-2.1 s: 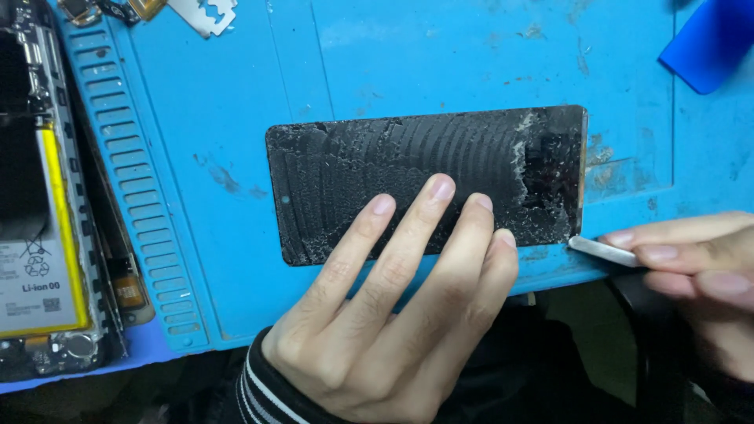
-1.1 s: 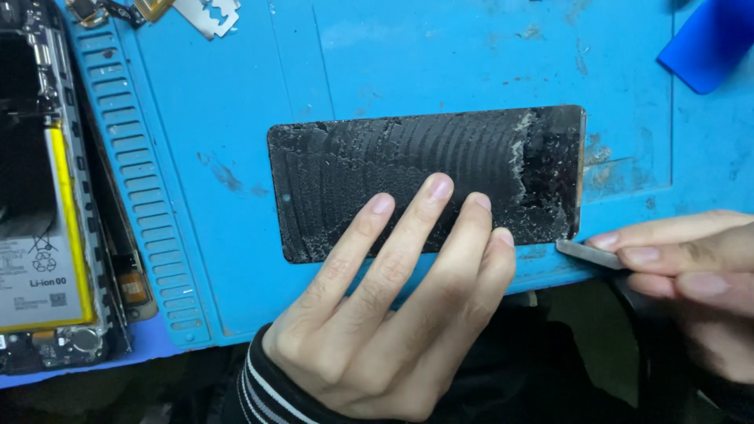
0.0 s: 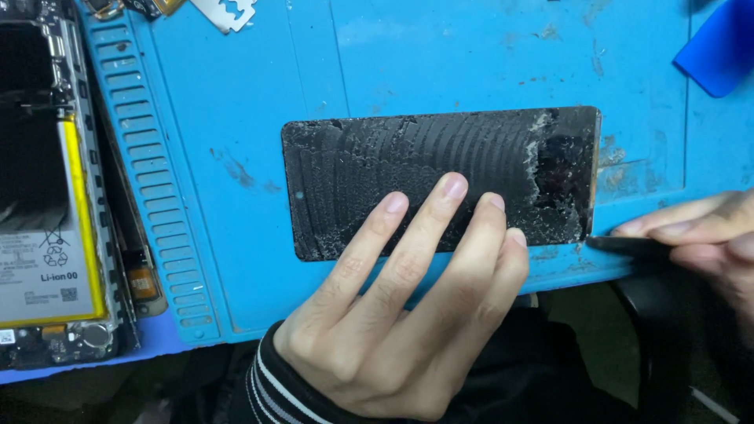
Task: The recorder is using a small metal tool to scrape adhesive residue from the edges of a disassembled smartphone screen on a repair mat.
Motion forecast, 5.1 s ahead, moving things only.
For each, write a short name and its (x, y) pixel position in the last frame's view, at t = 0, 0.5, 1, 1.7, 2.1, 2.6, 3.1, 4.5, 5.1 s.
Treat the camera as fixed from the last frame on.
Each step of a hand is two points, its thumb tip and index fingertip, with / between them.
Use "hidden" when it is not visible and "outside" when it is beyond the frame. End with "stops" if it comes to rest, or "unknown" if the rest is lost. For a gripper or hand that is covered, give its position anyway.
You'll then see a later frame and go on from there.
small metal scraper tool: (639, 247) (627, 252) (641, 244) (630, 249) (640, 246) (635, 245) (626, 250) (621, 250) (617, 254)
right hand: (689, 231)/(661, 242) (679, 242)/(658, 244) (697, 230)/(668, 238) (680, 240)/(663, 245) (686, 242)/(679, 238) (678, 246)/(668, 244) (672, 260)/(688, 256) (662, 264)/(691, 253) (658, 284)/(712, 275)

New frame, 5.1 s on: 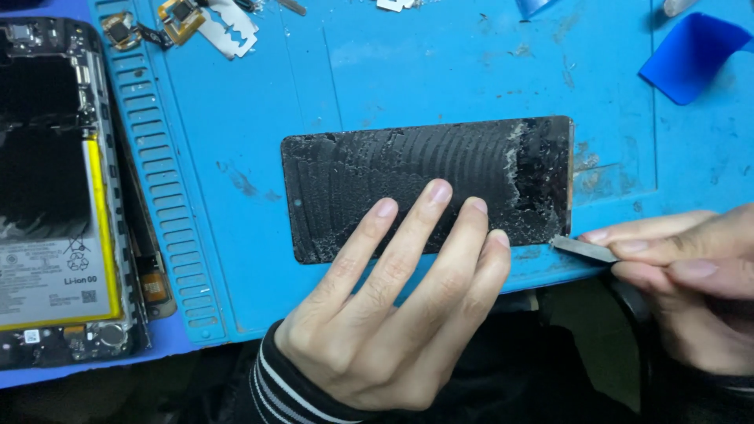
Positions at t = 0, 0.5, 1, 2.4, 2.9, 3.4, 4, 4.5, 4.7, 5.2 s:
right hand: (638, 280)/(684, 268) (634, 278)/(694, 270) (634, 269)/(671, 267) (659, 273)/(696, 258) (648, 277)/(705, 268) (651, 275)/(698, 259) (663, 270)/(686, 252) (653, 266)/(673, 252) (650, 272)/(701, 254) (638, 275)/(691, 263)

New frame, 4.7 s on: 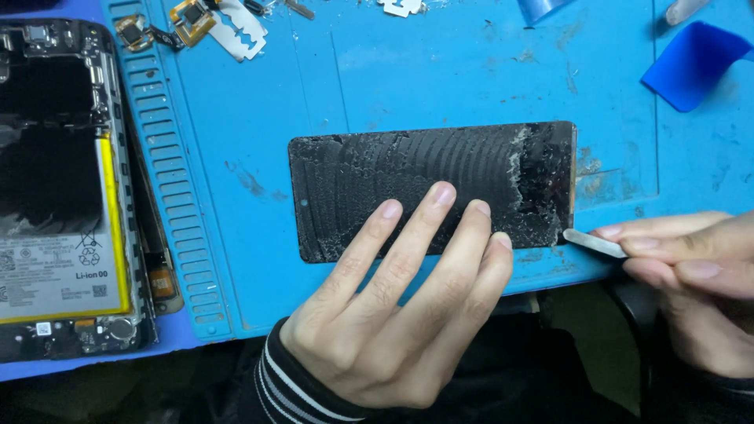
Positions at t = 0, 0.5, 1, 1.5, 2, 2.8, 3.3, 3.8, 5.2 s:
right hand: (650, 277)/(700, 260) (637, 279)/(691, 268) (629, 274)/(681, 275) (625, 275)/(672, 275) (642, 270)/(686, 257) (635, 263)/(678, 255) (658, 255)/(632, 243) (644, 256)/(683, 246) (650, 270)/(696, 255)

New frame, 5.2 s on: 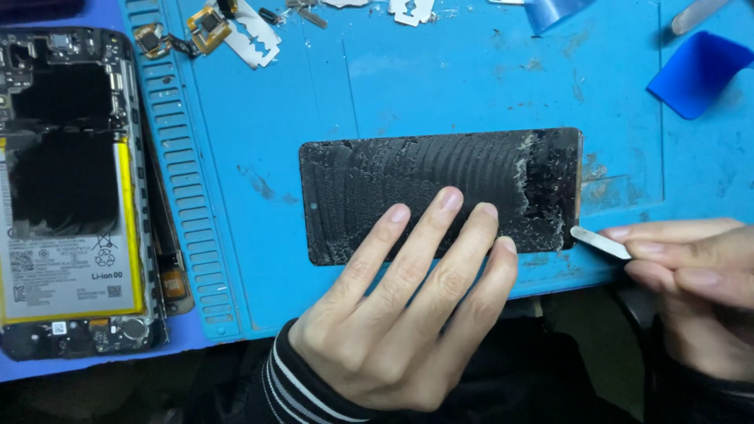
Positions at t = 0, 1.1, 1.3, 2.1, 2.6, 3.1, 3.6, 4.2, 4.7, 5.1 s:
small metal scraper tool: (616, 249) (603, 244) (608, 246) (602, 243) (604, 243) (603, 242) (605, 240) (595, 238) (597, 240) (606, 236)
right hand: (654, 280)/(699, 266) (628, 267)/(683, 265) (637, 268)/(688, 268) (629, 269)/(681, 272) (632, 269)/(678, 266) (634, 268)/(683, 268) (634, 263)/(672, 264) (624, 266)/(664, 269) (634, 271)/(666, 265) (636, 266)/(679, 253)

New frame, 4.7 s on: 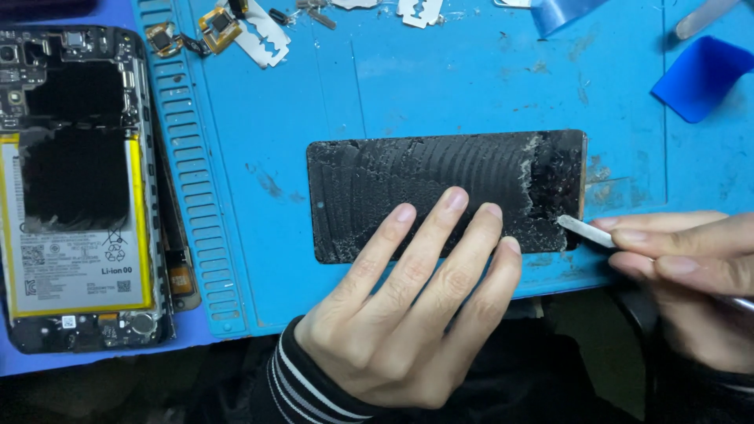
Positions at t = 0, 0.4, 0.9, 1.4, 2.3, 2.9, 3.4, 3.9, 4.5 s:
small metal scraper tool: (602, 238) (611, 234) (607, 237) (610, 237) (604, 231) (712, 211) (627, 244) (614, 238) (608, 240)
left hand: (498, 264)/(509, 241) (494, 260)/(507, 239) (496, 258)/(507, 238) (496, 261)/(509, 236) (499, 258)/(510, 238) (495, 282)/(513, 259) (499, 272)/(506, 245) (496, 261)/(499, 253) (489, 286)/(495, 252)
right hand: (639, 270)/(672, 263) (641, 265)/(686, 252) (637, 267)/(684, 262) (637, 270)/(682, 249) (630, 265)/(674, 246) outside/(744, 184) (679, 264)/(713, 234) (690, 239)/(658, 239) (654, 267)/(694, 264)

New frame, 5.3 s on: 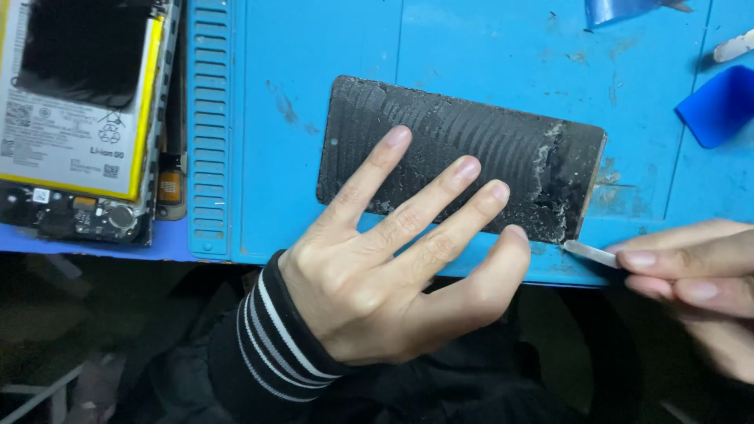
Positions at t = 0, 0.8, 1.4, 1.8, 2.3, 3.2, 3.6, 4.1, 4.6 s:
small metal scraper tool: (609, 259) (607, 257) (600, 258) (587, 258) (598, 257) (592, 255) (598, 258) (582, 256) (597, 256)
left hand: (504, 256)/(511, 238) (484, 238)/(486, 237) stops
right hand: (666, 285)/(685, 275) (659, 287)/(695, 270) (643, 293)/(682, 281) (628, 290)/(668, 279) (652, 272)/(642, 264) (628, 287)/(672, 274) (640, 289)/(678, 276) (616, 291)/(664, 283) (637, 286)/(674, 266)

